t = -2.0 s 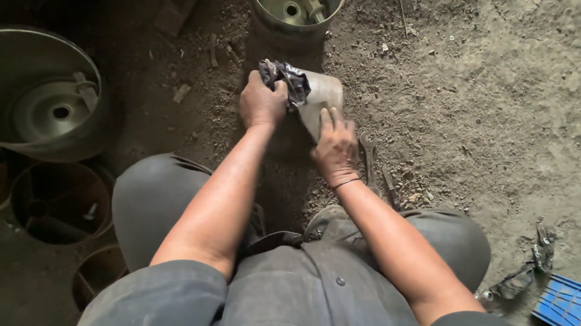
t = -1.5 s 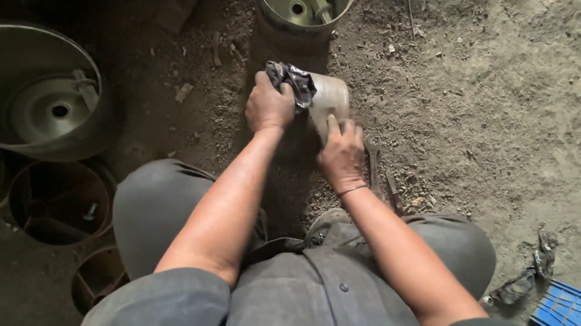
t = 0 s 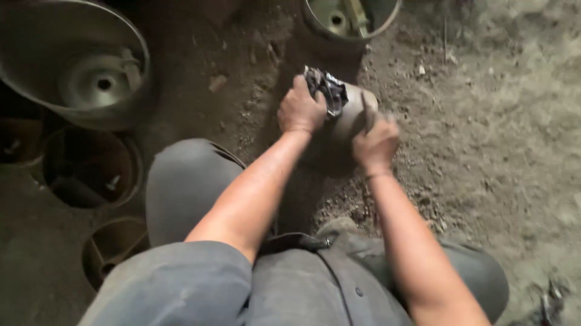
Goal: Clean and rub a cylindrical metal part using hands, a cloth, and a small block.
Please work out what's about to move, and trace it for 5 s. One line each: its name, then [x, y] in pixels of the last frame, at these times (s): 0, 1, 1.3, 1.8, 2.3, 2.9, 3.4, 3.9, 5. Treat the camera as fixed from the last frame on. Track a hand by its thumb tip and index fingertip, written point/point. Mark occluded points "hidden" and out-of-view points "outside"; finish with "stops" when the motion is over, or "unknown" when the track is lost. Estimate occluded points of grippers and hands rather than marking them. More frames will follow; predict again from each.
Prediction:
dark crumpled cloth: [328, 89] [327, 91] [328, 95] [329, 93] [358, 110] [361, 79] [336, 56] [355, 100] [317, 94]
small brown sanding block: [369, 110] [390, 108] [389, 109] [382, 128] [385, 137] [373, 145] [374, 144] [383, 127] [386, 144]
left hand: [321, 94]/[305, 85] [319, 93]/[303, 86] [321, 94]/[304, 87] [321, 97]/[304, 86] [342, 114]/[343, 95] [350, 71]/[348, 62] [335, 71]/[327, 59] [347, 136]/[354, 120] [315, 102]/[305, 89]
right hand: [367, 123]/[368, 117] [374, 117]/[379, 123] [375, 118]/[379, 123] [371, 125]/[378, 127] [382, 133]/[369, 134] [369, 141]/[358, 149] [368, 142]/[355, 154] [380, 130]/[366, 144] [386, 137]/[373, 149]

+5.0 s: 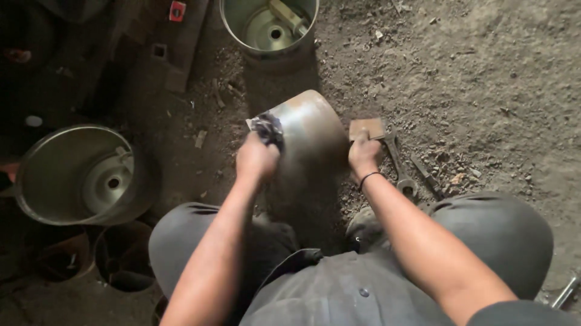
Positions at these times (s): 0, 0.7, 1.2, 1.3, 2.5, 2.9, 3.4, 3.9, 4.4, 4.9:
metal cylinder with rusty band: [302, 147] [305, 152] [305, 155] [299, 160] [287, 161] [286, 168] [286, 172] [289, 173] [282, 174] [283, 171]
dark crumpled cloth: [267, 129] [286, 104] [275, 108] [244, 121] [255, 116] [256, 115] [257, 123] [260, 128] [265, 129] [270, 124]
small brown sanding block: [367, 129] [369, 132] [368, 138] [361, 142] [301, 174] [309, 139] [309, 151] [307, 173] [333, 143] [316, 171]
left hand: [267, 138]/[256, 129] [295, 114]/[295, 105] [281, 122]/[280, 116] [259, 130]/[257, 126] [258, 122]/[250, 120] [258, 121]/[250, 121] [263, 126]/[255, 127] [264, 135]/[262, 130] [275, 134]/[268, 127] [281, 127]/[270, 125]
right hand: [362, 124]/[358, 140] [364, 134]/[360, 141] [362, 145]/[356, 152] [355, 146]/[352, 155] [311, 183]/[298, 162] [319, 149]/[310, 141] [321, 160]/[310, 147] [327, 179]/[304, 159] [334, 150]/[337, 152] [324, 187]/[314, 164]

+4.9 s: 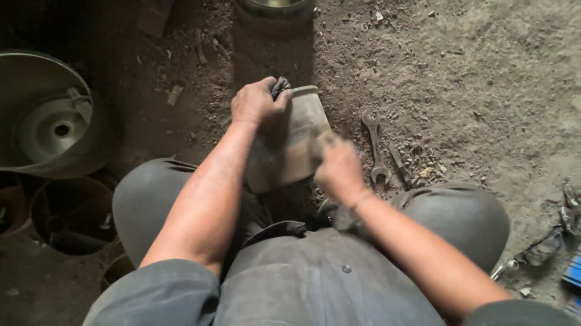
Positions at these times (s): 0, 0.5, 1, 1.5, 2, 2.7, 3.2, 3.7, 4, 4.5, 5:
metal cylinder with rusty band: [284, 140] [285, 140] [283, 140] [285, 140] [296, 139] [296, 107] [291, 107] [295, 107] [292, 107] [295, 109] [295, 112]
dark crumpled cloth: [280, 87] [284, 85] [282, 85] [277, 89] [291, 88] [256, 70] [255, 69] [259, 67] [257, 70] [260, 70] [262, 76]
small brown sanding block: [321, 145] [327, 132] [317, 144] [332, 134] [353, 126] [323, 115] [323, 114] [314, 140] [324, 115] [311, 146] [316, 119]
left hand: [292, 92]/[279, 89] [292, 93]/[280, 88] [292, 92]/[279, 89] [288, 93]/[276, 91] [302, 93]/[289, 88] [266, 65]/[259, 72] [266, 63]/[260, 71] [269, 64]/[263, 71] [268, 65]/[263, 69] [269, 66]/[263, 74] [270, 69]/[264, 77]
right hand: [327, 162]/[320, 138] [323, 155]/[322, 138] [317, 160]/[315, 136] [329, 134]/[330, 139] [355, 119]/[352, 122] [323, 137]/[322, 105] [326, 133]/[327, 102] [321, 147]/[321, 118] [325, 132]/[326, 106] [317, 153]/[316, 128] [319, 136]/[317, 108]

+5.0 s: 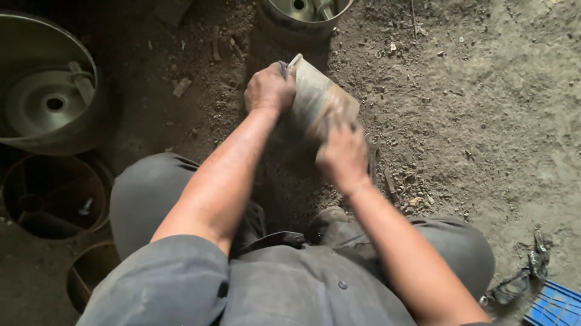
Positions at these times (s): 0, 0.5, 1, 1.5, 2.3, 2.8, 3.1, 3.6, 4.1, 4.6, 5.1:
metal cylinder with rusty band: [309, 110] [301, 108] [299, 108] [302, 108] [307, 104] [303, 103] [299, 102] [306, 107] [316, 105] [307, 105] [301, 109]
dark crumpled cloth: [282, 69] [278, 64] [276, 67] [273, 65] [271, 69] [329, 50] [339, 92] [352, 82] [345, 87] [276, 95] [257, 89]
small brown sanding block: [330, 120] [342, 100] [344, 106] [342, 113] [355, 92] [343, 126] [348, 116] [359, 113] [369, 106] [364, 102] [340, 139]
left hand: [293, 64]/[284, 71] [291, 63]/[282, 69] [288, 63]/[280, 69] [285, 62]/[277, 67] [281, 68]/[271, 70] [321, 99]/[331, 84] [329, 139]/[333, 131] [355, 96]/[356, 81] [334, 123]/[341, 108] [275, 106]/[267, 106] [277, 91]/[267, 102]
right hand: [330, 138]/[333, 110] [345, 118]/[346, 104] [339, 125]/[341, 109] [339, 132]/[343, 108] [350, 93]/[347, 97] [352, 107]/[341, 108] [350, 107]/[338, 112] [355, 108]/[349, 112] [362, 104]/[366, 95] [369, 100]/[364, 106] [336, 133]/[326, 139]

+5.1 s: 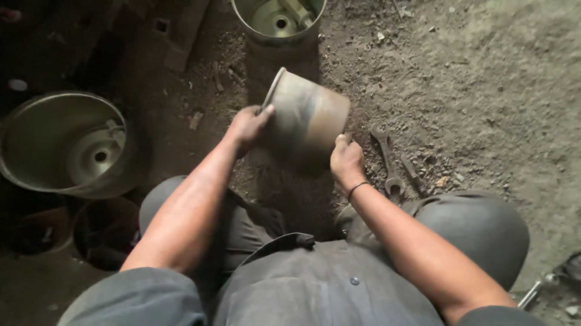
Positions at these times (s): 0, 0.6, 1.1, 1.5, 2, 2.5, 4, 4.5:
metal cylinder with rusty band: [301, 120] [285, 146] [283, 146] [281, 144] [285, 144] [284, 144] [288, 142] [291, 141]
dark crumpled cloth: [257, 111] [260, 101] [261, 105] [260, 104] [264, 102] [262, 101] hidden hidden
small brown sanding block: [347, 139] [318, 145] [326, 135] [320, 131] [317, 144] [328, 140] [321, 142] [310, 166]
left hand: [274, 109]/[270, 121] [270, 100]/[263, 108] [269, 103]/[261, 111] [269, 103]/[262, 110] [272, 101]/[266, 109] [271, 99]/[264, 106] [281, 87]/[269, 96] [282, 87]/[269, 96]
right hand: [340, 133]/[333, 141] [323, 160]/[319, 138] [327, 144]/[323, 127] [321, 148]/[320, 138] [319, 160]/[315, 135] [326, 157]/[326, 137] [321, 164]/[317, 136] [314, 180]/[312, 151]

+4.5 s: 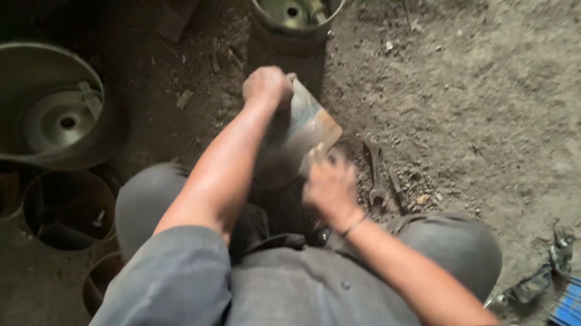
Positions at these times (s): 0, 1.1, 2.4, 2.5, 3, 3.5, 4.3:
metal cylinder with rusty band: [292, 132] [289, 131] [283, 124] [281, 122] [300, 115] [293, 119] [293, 125]
dark crumpled cloth: hidden hidden [322, 112] [304, 144] [262, 76] [265, 75] [277, 74]
small brown sanding block: [313, 160] [328, 138] [340, 130] [340, 127] [358, 121] [334, 141] [336, 132]
left hand: [294, 75]/[277, 82] [285, 78]/[271, 87] [318, 150]/[323, 145] [295, 166]/[294, 163] [266, 75]/[254, 73] [280, 80]/[269, 77] [290, 82]/[268, 81]
right hand: [315, 175]/[317, 145] [322, 152]/[326, 135] [336, 128]/[333, 133] [336, 125]/[336, 133] [353, 116]/[349, 129] [342, 127]/[331, 134] [333, 147]/[335, 127]

